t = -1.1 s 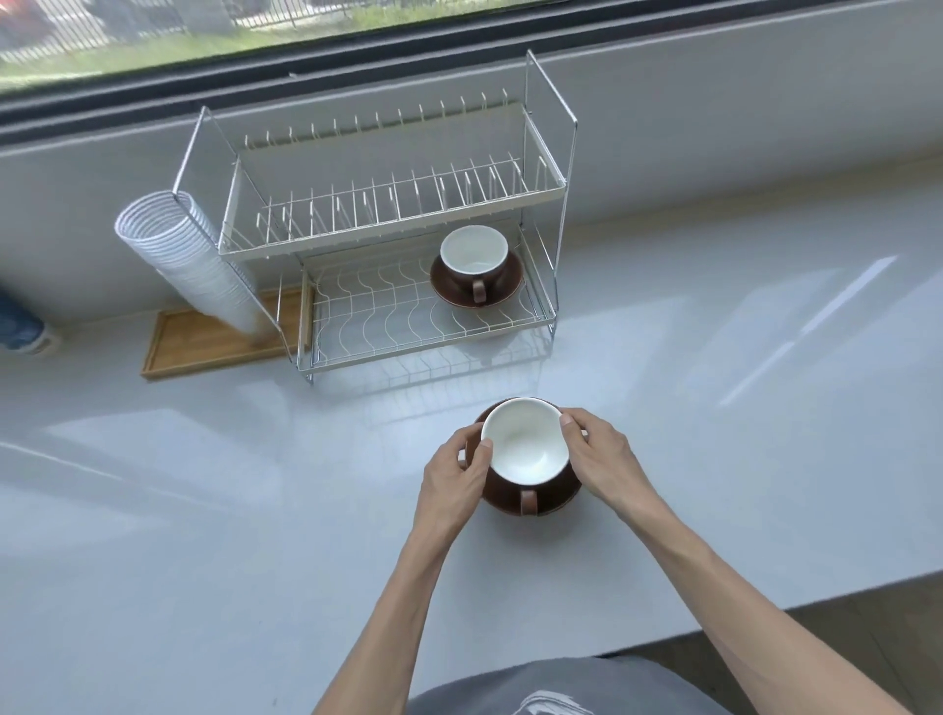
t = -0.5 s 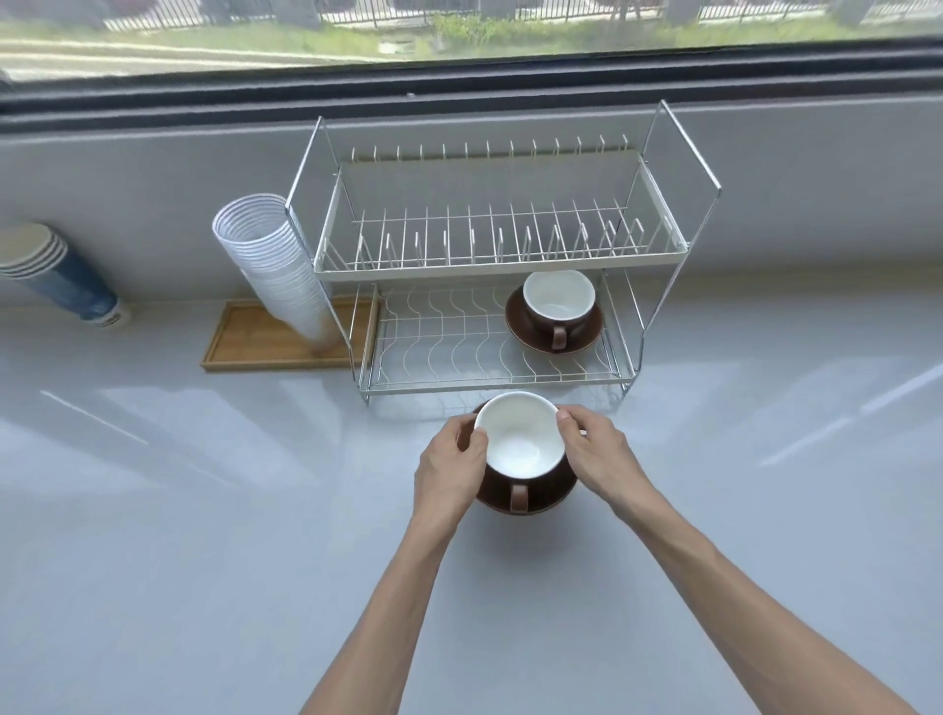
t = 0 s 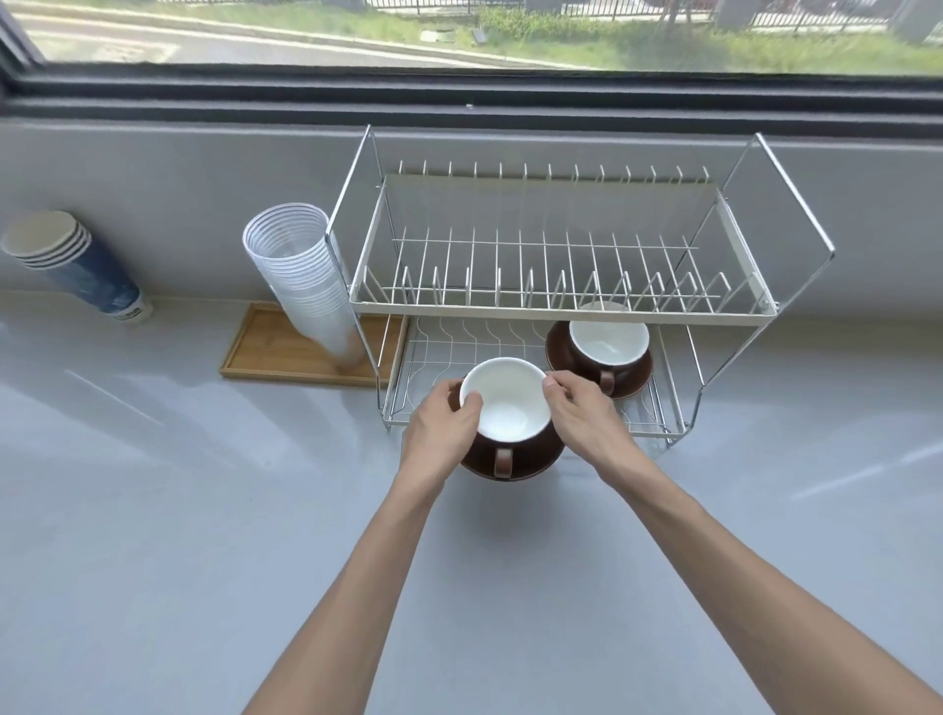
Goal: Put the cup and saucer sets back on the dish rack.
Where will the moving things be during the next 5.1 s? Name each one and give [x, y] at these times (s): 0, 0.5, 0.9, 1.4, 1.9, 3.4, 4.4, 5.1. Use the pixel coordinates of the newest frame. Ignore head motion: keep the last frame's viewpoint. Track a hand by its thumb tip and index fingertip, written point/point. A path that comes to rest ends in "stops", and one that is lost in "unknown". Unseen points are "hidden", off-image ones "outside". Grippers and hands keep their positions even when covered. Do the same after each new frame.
brown and white cup with saucer: [507, 416] [479, 366] [469, 349] stops
left hand: [473, 393]/[474, 383] [451, 346]/[445, 338] [448, 326]/[442, 345] [448, 337]/[435, 344] [503, 383]/[491, 373] [578, 328]/[566, 357] [519, 350]/[498, 334] [452, 324]/[427, 311]
right hand: [551, 376]/[535, 389] [516, 330]/[518, 358] [503, 314]/[502, 333] [504, 319]/[498, 329] [574, 371]/[559, 373] [649, 333]/[638, 318] [568, 343]/[582, 338] [499, 316]/[514, 310]

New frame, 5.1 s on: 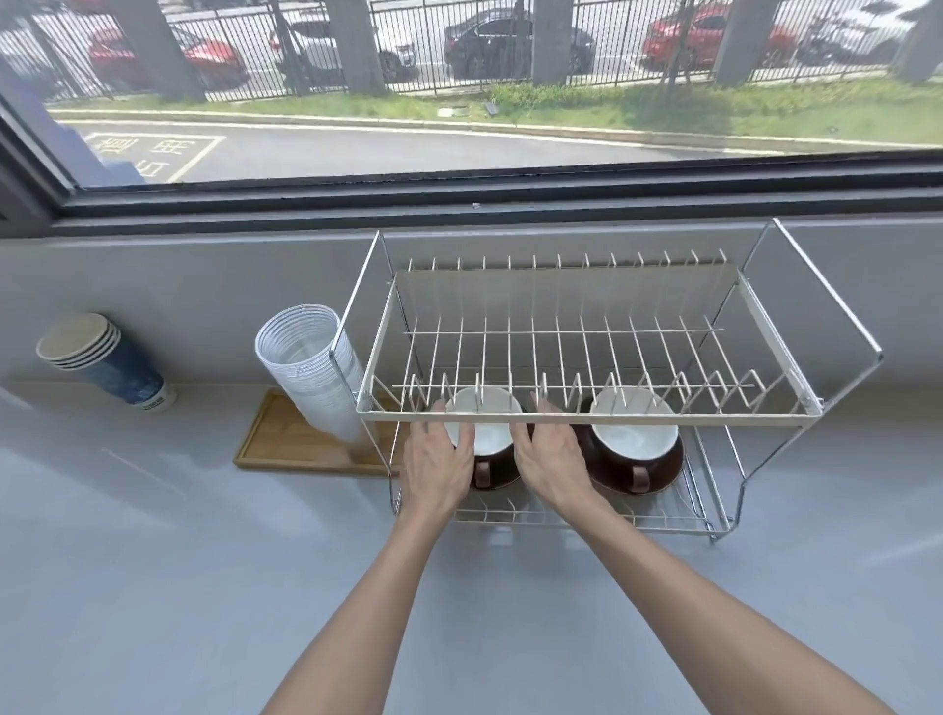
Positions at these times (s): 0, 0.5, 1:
left hand: [465, 416]/[440, 400] [442, 428]/[448, 436] [453, 429]/[453, 432]
right hand: [514, 408]/[531, 396] [519, 408]/[512, 421] [527, 423]/[524, 435]

